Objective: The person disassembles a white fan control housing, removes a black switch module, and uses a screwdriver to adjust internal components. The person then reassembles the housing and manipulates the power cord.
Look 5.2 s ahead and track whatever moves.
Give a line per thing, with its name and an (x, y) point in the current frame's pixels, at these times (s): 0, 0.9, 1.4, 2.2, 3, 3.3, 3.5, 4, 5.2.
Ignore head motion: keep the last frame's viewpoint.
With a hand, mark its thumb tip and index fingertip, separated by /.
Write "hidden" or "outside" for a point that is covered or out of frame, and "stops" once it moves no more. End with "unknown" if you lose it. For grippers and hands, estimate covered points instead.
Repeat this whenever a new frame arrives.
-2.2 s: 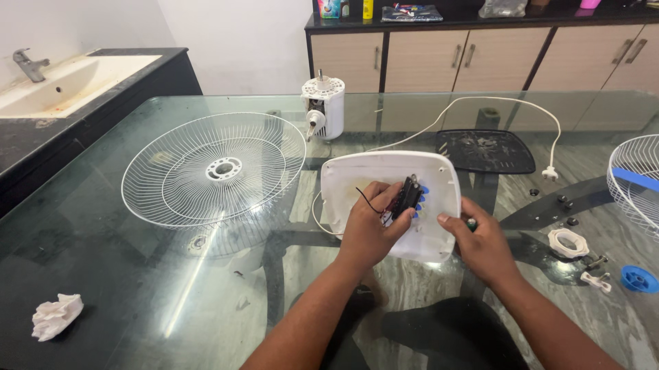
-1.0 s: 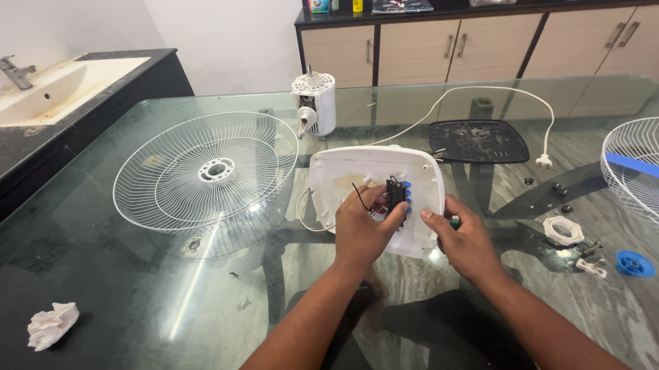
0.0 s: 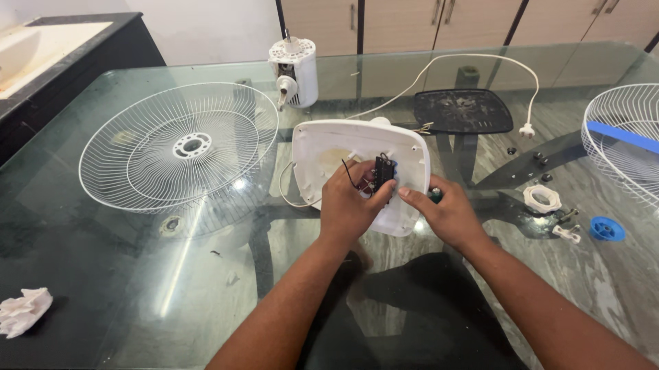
white fan base housing: (361, 176) (362, 181) (363, 181) (366, 177) (367, 174) (367, 175) (367, 174) (368, 175) (402, 165)
black switch module with blue buttons: (384, 174) (392, 173) (390, 175) (393, 177) (394, 178) (396, 179) (396, 179) (396, 176) (310, 148)
green-handled screwdriver: (436, 194) (443, 196) (438, 197) (436, 200) (430, 203) (431, 201) (431, 200) (432, 202) (480, 169)
left hand: (392, 184)/(377, 166) (395, 192)/(381, 180) (396, 191)/(384, 177) (396, 190)/(380, 172) (396, 190)/(379, 172) (389, 198)/(381, 167) (386, 199)/(381, 169) (390, 198)/(382, 177) (306, 156)/(283, 144)
right hand: (404, 193)/(402, 189) (407, 205)/(407, 179) (415, 208)/(410, 175) (414, 209)/(411, 177) (412, 211)/(410, 184) (411, 210)/(408, 188) (410, 211)/(409, 194) (409, 206)/(406, 194) (459, 166)/(456, 162)

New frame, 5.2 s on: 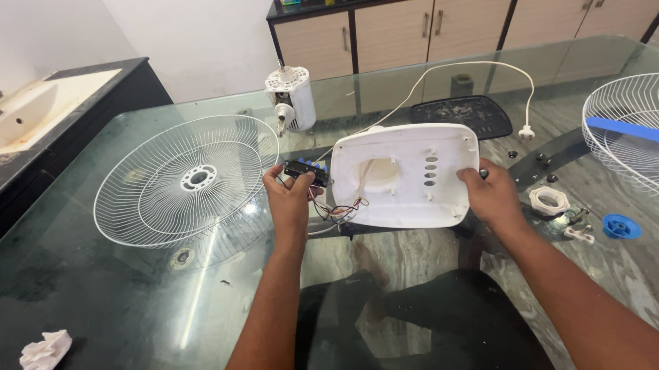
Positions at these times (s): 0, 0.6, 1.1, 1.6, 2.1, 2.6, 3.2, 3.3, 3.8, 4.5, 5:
white fan base housing: (405, 176) (405, 176) (406, 169) (405, 171) (404, 171) (402, 174) (387, 183) (383, 186) stops
black switch module with blue buttons: (307, 172) (332, 248) stops
small black capacitor: hidden hidden (361, 211) (368, 205) (378, 196) (373, 180) (368, 181) stops
green-handled screwdriver: (483, 174) (483, 176) (482, 174) (479, 177) (477, 178) (476, 177) (461, 189) stops
left hand: (309, 175)/(286, 165) (312, 185)/(306, 174) (346, 224)/(364, 220) (358, 219)/(368, 198) (381, 208)/(374, 182) (381, 190)/(370, 170) (373, 188)/(366, 174) (371, 189)/(363, 173) (368, 192)/(360, 177) (375, 194)/(370, 168) (370, 190)/(365, 168)
right hand: (462, 172)/(459, 168) (461, 174)/(461, 169) (463, 172)/(461, 166) (460, 172)/(458, 168) (459, 172)/(457, 168) (457, 171)/(453, 167) (442, 184)/(440, 175) (440, 187)/(437, 175) (441, 189)/(437, 173) (441, 190)/(436, 176) (423, 192)/(431, 172)

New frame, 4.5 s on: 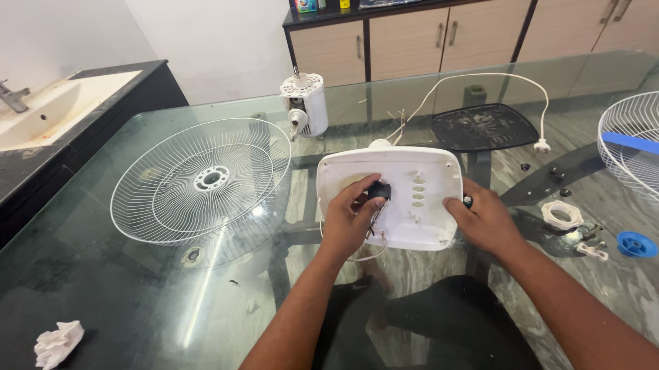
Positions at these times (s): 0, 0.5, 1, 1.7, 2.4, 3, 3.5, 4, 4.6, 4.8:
small black capacitor: (379, 191) (375, 190) (372, 189) (373, 189) (372, 187) (373, 188) (390, 192) (408, 205) (404, 208) (404, 209)
green-handled screwdriver: (467, 201) (463, 200) (609, 175) (573, 166) hidden hidden (468, 218) (455, 226) (447, 227) (449, 229)
left hand: (383, 202)/(378, 177) (377, 199)/(373, 177) (376, 200)/(372, 176) (378, 200)/(372, 174) (376, 198)/(373, 175) (379, 198)/(375, 174) (398, 202)/(382, 175) (421, 217)/(413, 193) (415, 220)/(410, 197) (414, 222)/(407, 199)
right hand: (448, 201)/(443, 187) (430, 202)/(438, 183) (584, 182)/(582, 186) (556, 178)/(552, 169) (537, 176)/(534, 173) (536, 180)/(534, 173) (434, 193)/(441, 182) (424, 204)/(430, 194) (423, 217)/(411, 204) (427, 220)/(412, 207)

